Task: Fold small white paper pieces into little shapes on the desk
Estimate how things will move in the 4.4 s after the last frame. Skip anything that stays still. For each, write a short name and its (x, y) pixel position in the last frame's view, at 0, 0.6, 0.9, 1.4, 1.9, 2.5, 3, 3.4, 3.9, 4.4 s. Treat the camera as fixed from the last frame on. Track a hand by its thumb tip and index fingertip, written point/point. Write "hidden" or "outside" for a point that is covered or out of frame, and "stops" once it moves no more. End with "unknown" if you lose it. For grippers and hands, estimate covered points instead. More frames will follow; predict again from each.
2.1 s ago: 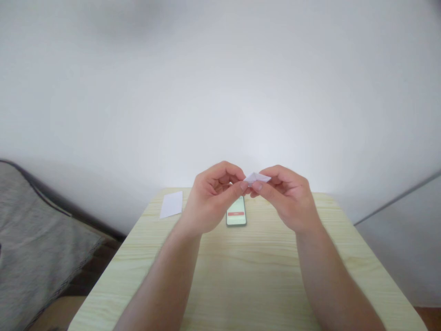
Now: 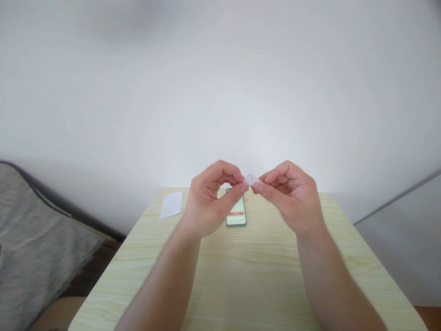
left hand: (251, 188)/(242, 184) (251, 187)/(247, 184) (251, 186)/(249, 179) (251, 184)/(249, 188) (251, 184)/(247, 188) (250, 183)/(246, 188) (246, 182)/(241, 188) (241, 179)/(238, 191) (245, 179)/(242, 191) (249, 179)/(245, 191)
right hand: (256, 187)/(269, 185) (254, 186)/(254, 189) (253, 188)/(254, 189) (249, 189)/(249, 192) (250, 190)/(251, 194) (251, 189)/(252, 194) (253, 186)/(250, 195) (252, 191)/(248, 187) (254, 187)/(255, 181) (259, 183)/(259, 174)

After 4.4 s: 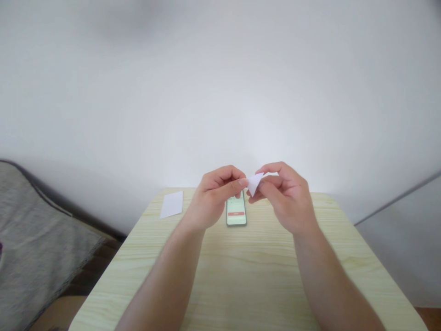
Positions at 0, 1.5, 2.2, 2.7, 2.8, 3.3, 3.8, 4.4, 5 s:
small folded white paper shape: (254, 182) (252, 179) (250, 189) (248, 192) (248, 192) (248, 193) (250, 177) (250, 178) (253, 181)
left hand: (249, 179)/(245, 191) (248, 180)/(247, 181) (245, 188)/(249, 192) (241, 189)/(247, 193) (241, 191)/(246, 194) (242, 190)/(247, 196) (241, 175)/(240, 176) (245, 176)/(243, 177) (251, 185)/(249, 183)
right hand: (259, 184)/(259, 175) (252, 184)/(258, 175) (251, 186)/(251, 191) (253, 192)/(248, 193) (253, 193)/(248, 194) (253, 191)/(249, 192) (258, 180)/(259, 176) (253, 186)/(257, 185) (253, 185)/(256, 185)

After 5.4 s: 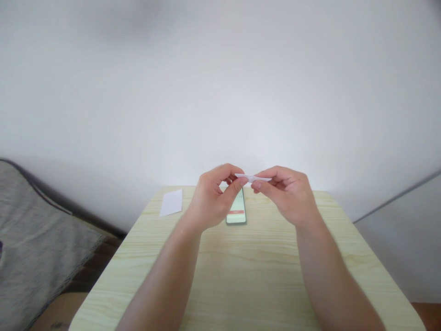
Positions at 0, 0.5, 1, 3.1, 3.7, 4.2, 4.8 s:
small folded white paper shape: (252, 178) (251, 177) (252, 171) (316, 194) stops
white paper sheet: (171, 202) (171, 202) (171, 202) (175, 197) (243, 172) (256, 178) (255, 191)
white paper sheet: hidden hidden hidden (337, 190) (255, 156) (258, 175) hidden
left hand: (248, 181)/(246, 182) (248, 181)/(249, 182) (240, 175)/(247, 175) (170, 206)/(171, 204) (243, 175)/(245, 171) (242, 172)/(238, 168) (243, 182)/(243, 181)
right hand: (253, 184)/(254, 180) (252, 179)/(255, 180) (265, 173)/(262, 172) (329, 186)/(332, 184) (250, 178)/(248, 164) (255, 175)/(247, 172) (255, 189)/(246, 192)

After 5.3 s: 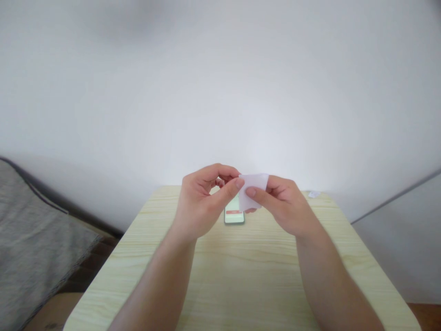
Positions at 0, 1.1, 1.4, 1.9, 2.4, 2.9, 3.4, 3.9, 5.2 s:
white paper sheet: (253, 191) (250, 199) (244, 191) (242, 183) (244, 181) (247, 179) (251, 186) (249, 178) (247, 190)
left hand: (242, 181)/(241, 180) (245, 182)/(243, 185) (238, 175)/(235, 177) (231, 167)/(228, 170) (231, 167)/(228, 169) (243, 177)/(241, 178) (238, 180)/(243, 181) (234, 177)/(244, 177) (245, 181)/(243, 185)
right hand: (249, 190)/(242, 190) (259, 178)/(255, 194) (252, 184)/(254, 200) (254, 183)/(252, 195) (254, 182)/(249, 196) (254, 181)/(250, 183) (261, 181)/(257, 178) (258, 177)/(250, 174) (254, 189)/(254, 183)

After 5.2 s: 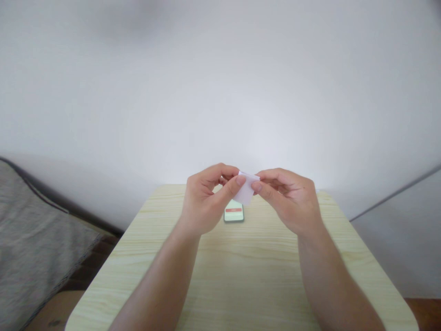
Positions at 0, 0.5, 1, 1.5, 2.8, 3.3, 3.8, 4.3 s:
white paper sheet: (246, 188) (245, 189) (246, 189) (247, 190) (254, 182) (253, 182) (249, 177) (254, 173)
left hand: (244, 179)/(243, 182) (243, 176)/(245, 185) (245, 178)/(244, 185) (244, 179)/(243, 186) (248, 180)/(242, 196) (247, 183)/(243, 195) (242, 179)/(236, 191) (247, 182)/(246, 188)
right hand: (253, 187)/(253, 181) (255, 188)/(254, 183) (257, 185)/(252, 185) (259, 183)/(254, 187) (264, 172)/(261, 180) (262, 172)/(259, 180) (258, 177)/(258, 170) (257, 178)/(258, 160)

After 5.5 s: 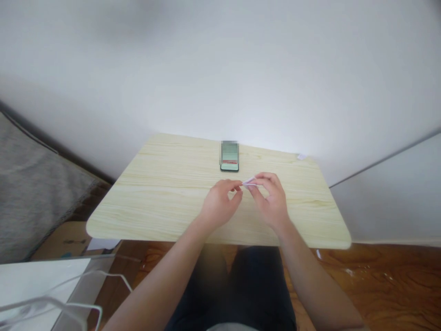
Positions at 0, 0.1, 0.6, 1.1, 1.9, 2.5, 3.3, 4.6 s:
white paper sheet: (250, 183) (247, 188) (240, 203) (238, 203) (237, 202) (237, 202) (235, 207) (238, 209)
left hand: (240, 191)/(245, 186) (232, 189)/(237, 182) (232, 206)/(236, 204) (230, 215)/(236, 213) (229, 214)/(235, 214) (232, 216)/(238, 213) (233, 229)/(239, 218) (230, 217)/(233, 217)
right hand: (252, 185)/(248, 183) (251, 191)/(246, 189) (245, 212)/(239, 211) (246, 215)/(242, 213) (244, 207)/(246, 210) (244, 207)/(246, 210) (240, 210)/(246, 211) (241, 215)/(242, 212)

